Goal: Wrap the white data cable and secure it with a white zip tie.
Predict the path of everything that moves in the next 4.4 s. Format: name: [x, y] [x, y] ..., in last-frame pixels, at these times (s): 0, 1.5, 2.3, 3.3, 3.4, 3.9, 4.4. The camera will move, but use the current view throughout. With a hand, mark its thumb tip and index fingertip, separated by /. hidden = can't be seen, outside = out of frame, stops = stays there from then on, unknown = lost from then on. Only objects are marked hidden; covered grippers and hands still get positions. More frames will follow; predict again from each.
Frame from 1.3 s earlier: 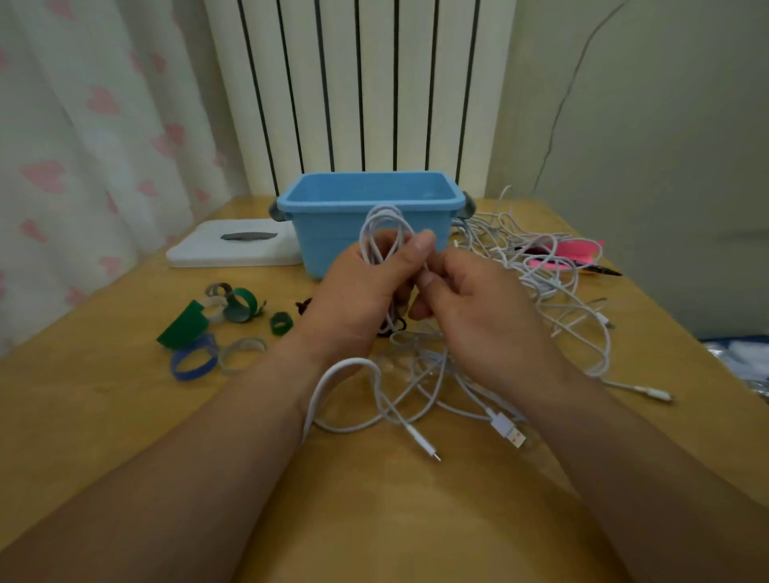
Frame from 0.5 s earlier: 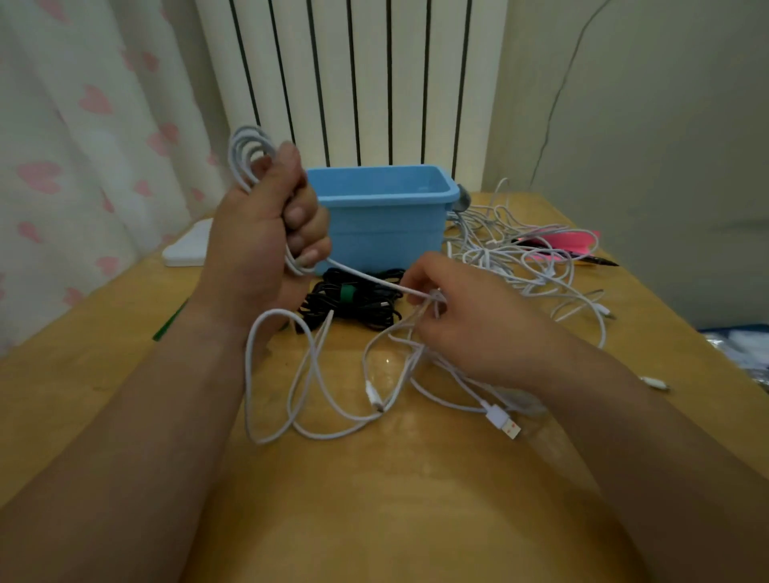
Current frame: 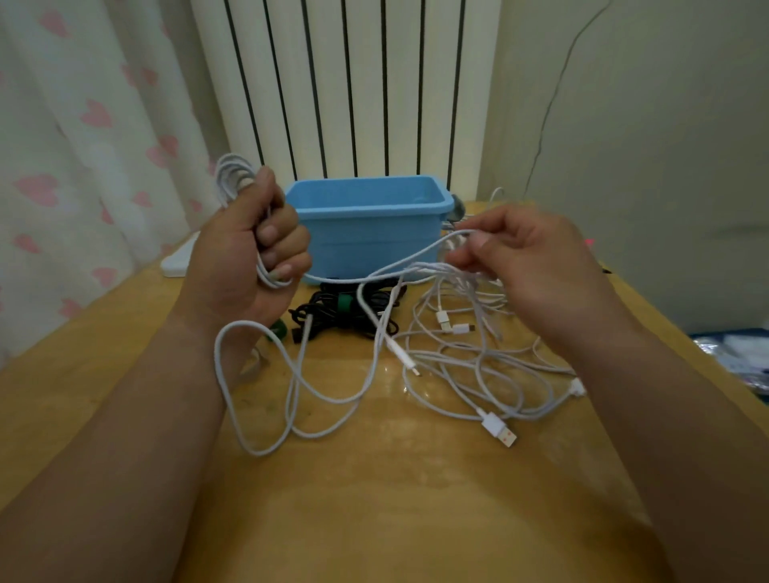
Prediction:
white data cable: [255, 222] [261, 237] [389, 260] [255, 222] [217, 214] [420, 283] [331, 262]
left hand: [274, 176]/[281, 203] [295, 196]/[306, 222] [428, 265]/[411, 303] [265, 160]/[292, 176] [239, 146]/[269, 163] [458, 309]/[450, 315] [360, 212]/[347, 251]
right hand: [476, 237]/[459, 230] [435, 243]/[423, 205] [446, 229]/[445, 240] [403, 308]/[415, 309] [425, 290]/[437, 299] [450, 247]/[447, 245] [447, 245]/[437, 258]

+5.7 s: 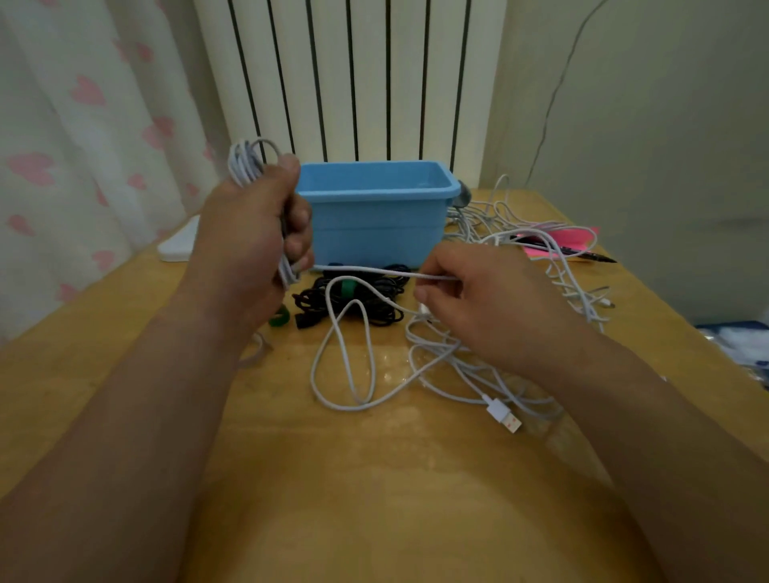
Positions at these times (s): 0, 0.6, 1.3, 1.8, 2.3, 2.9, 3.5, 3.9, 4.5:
white data cable: [270, 210] [393, 245] [380, 244] [288, 228] [327, 244] [375, 250] [440, 272] [452, 256] [377, 185]
left hand: [290, 165]/[293, 193] [441, 267]/[409, 255] [427, 217]/[435, 224] [285, 165]/[299, 189] [352, 185]/[364, 218] [398, 212]/[419, 235] [453, 324]/[466, 270] [470, 281]/[461, 261] [371, 202]/[369, 237]
right hand: [424, 286]/[424, 288] [444, 238]/[447, 249] [406, 256]/[393, 259] [378, 294]/[384, 281] [429, 249]/[402, 243] [400, 256]/[393, 249] [396, 271]/[418, 278] [450, 210]/[460, 248] [419, 135]/[422, 183]

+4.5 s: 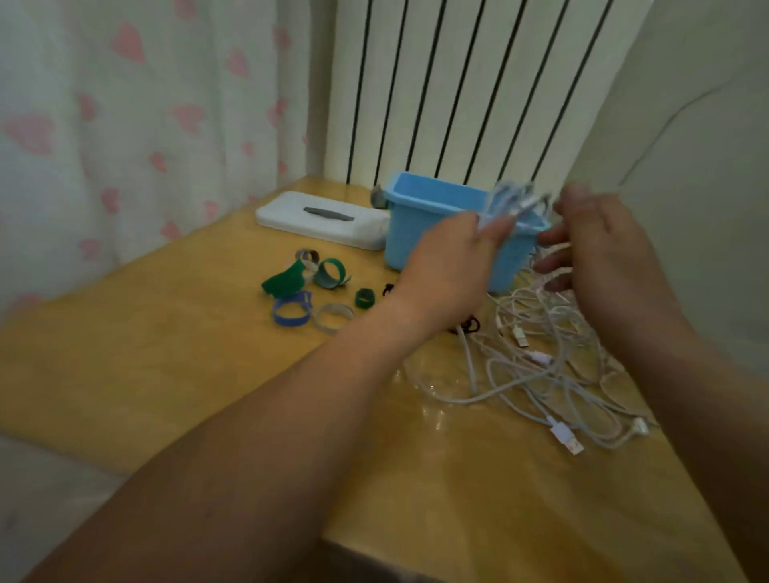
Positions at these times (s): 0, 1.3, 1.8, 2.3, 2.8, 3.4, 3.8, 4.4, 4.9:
white data cable: [505, 210] [518, 222] [516, 241] [539, 256] [535, 256] [545, 263] [528, 245] [538, 250] [562, 245]
white strap tie: [335, 317] [554, 262] [525, 295] [547, 284] [537, 284] [568, 297] [514, 258] [516, 261] [537, 257]
left hand: [496, 223]/[481, 252] [547, 235]/[530, 265] [537, 260]/[532, 274] [534, 294]/[569, 295] [540, 290]/[561, 296] [547, 253]/[568, 295] [499, 241]/[521, 281] [512, 234]/[547, 245] [537, 241]/[537, 272]
right hand: [575, 181]/[550, 218] [559, 274]/[560, 274] [543, 296]/[528, 314] [532, 271]/[534, 281] [531, 263]/[529, 282] [544, 263]/[540, 294] [535, 267]/[527, 280] [535, 277]/[520, 264] [544, 265]/[535, 258]

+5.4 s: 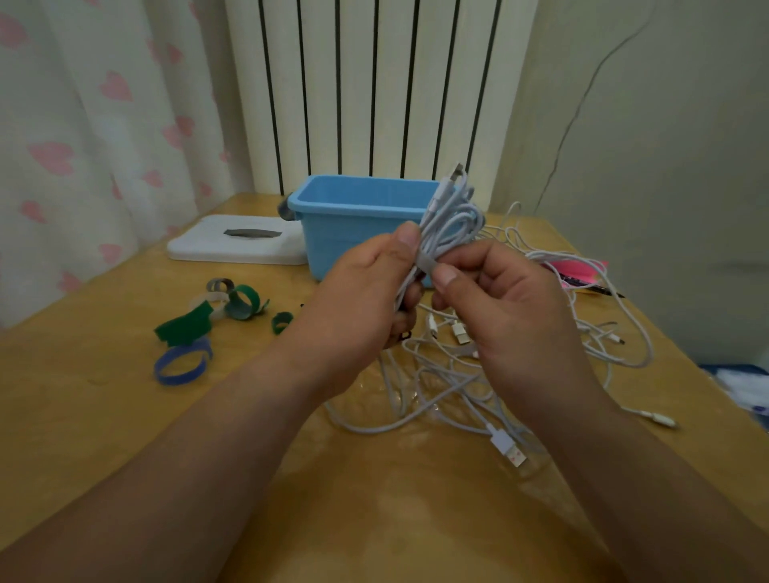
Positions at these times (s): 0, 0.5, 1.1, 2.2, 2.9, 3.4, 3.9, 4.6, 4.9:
white data cable: [437, 240] [440, 254] [479, 253] [460, 234] [458, 228] [452, 242] [468, 232] [401, 199] [343, 265]
white strap tie: [425, 262] [424, 263] [456, 258] [440, 241] [442, 236] [441, 246] [457, 241] [423, 201] [412, 221]
left hand: [407, 228]/[431, 277] [413, 230]/[429, 289] [470, 316]/[453, 263] [426, 244]/[439, 289] [430, 247]/[427, 275] [423, 266]/[446, 296] [447, 249]/[453, 292] [271, 190]/[299, 233] [279, 197]/[302, 239]
right hand: [438, 272]/[432, 274] [436, 275]/[429, 262] [463, 257]/[447, 258] [453, 255]/[440, 278] [454, 258]/[451, 273] [452, 260]/[423, 253] [472, 244]/[439, 257] [413, 204]/[418, 223] [357, 276]/[371, 266]

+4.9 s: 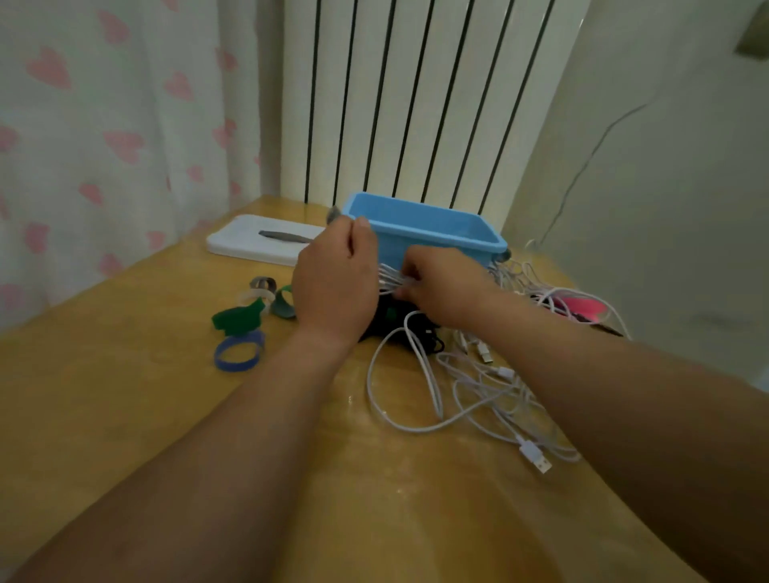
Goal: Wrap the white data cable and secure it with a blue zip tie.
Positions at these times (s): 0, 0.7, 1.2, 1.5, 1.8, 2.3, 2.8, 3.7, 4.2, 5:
white data cable: [394, 280] [473, 321] stops
white strap tie: [464, 252] [433, 283] [416, 300] [416, 300] [416, 300] [416, 300] [416, 300] [416, 300] [416, 300] hidden
white data cable: [445, 409] [445, 409] [476, 400] [482, 352] [501, 328] [514, 304] [519, 295] [514, 345] [522, 326] [496, 268]
left hand: [353, 215]/[362, 253] [441, 249]/[427, 309] [489, 429]/[489, 388] [469, 367]/[483, 363] [471, 344]/[489, 348] [468, 314]/[471, 337] [451, 271]/[463, 288] [498, 367]/[516, 374] [496, 370]/[512, 375] [462, 250]/[488, 277]
right hand: [395, 291]/[408, 284] [544, 266]/[523, 278] [534, 291]/[524, 325] [495, 376]/[520, 391] [558, 289]/[556, 319] [591, 313]/[585, 311] [610, 290]/[586, 301] [550, 315]/[546, 354] [570, 296]/[560, 299] [532, 304]/[526, 303]

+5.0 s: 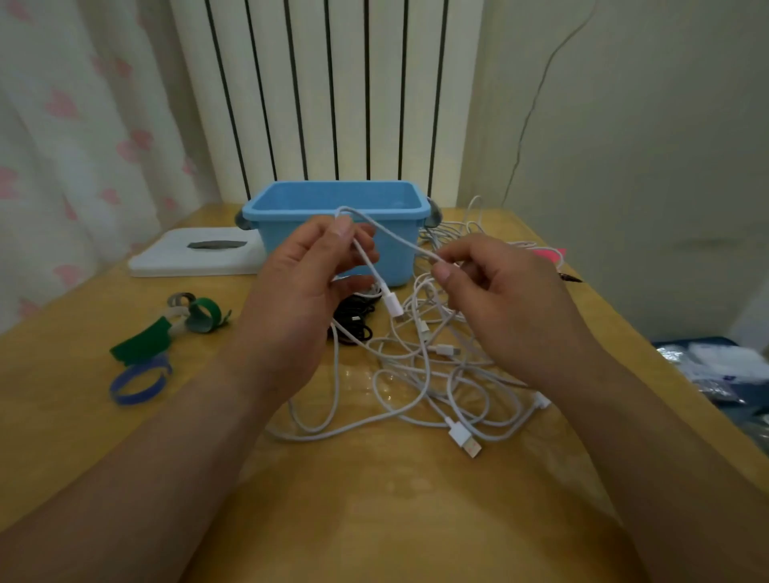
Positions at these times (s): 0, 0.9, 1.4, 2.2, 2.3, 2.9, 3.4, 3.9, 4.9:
white data cable: [390, 236] [370, 241] [330, 306] [392, 287] [394, 288] [395, 279] [385, 250] [356, 236] [348, 326]
left hand: [340, 223]/[372, 248] [347, 219]/[319, 227] [274, 203]/[300, 224] [375, 251]/[396, 284] [368, 248]/[390, 277] [384, 273]/[415, 316] [388, 256]/[385, 311] [344, 214]/[371, 246] [320, 203]/[321, 254]
right hand: [439, 268]/[434, 267] [384, 283]/[388, 316] [402, 319]/[395, 314] [420, 262]/[421, 266] [423, 257]/[448, 285] [434, 247]/[418, 278] [418, 264]/[430, 299] [390, 300]/[384, 304] [386, 337]/[397, 336]

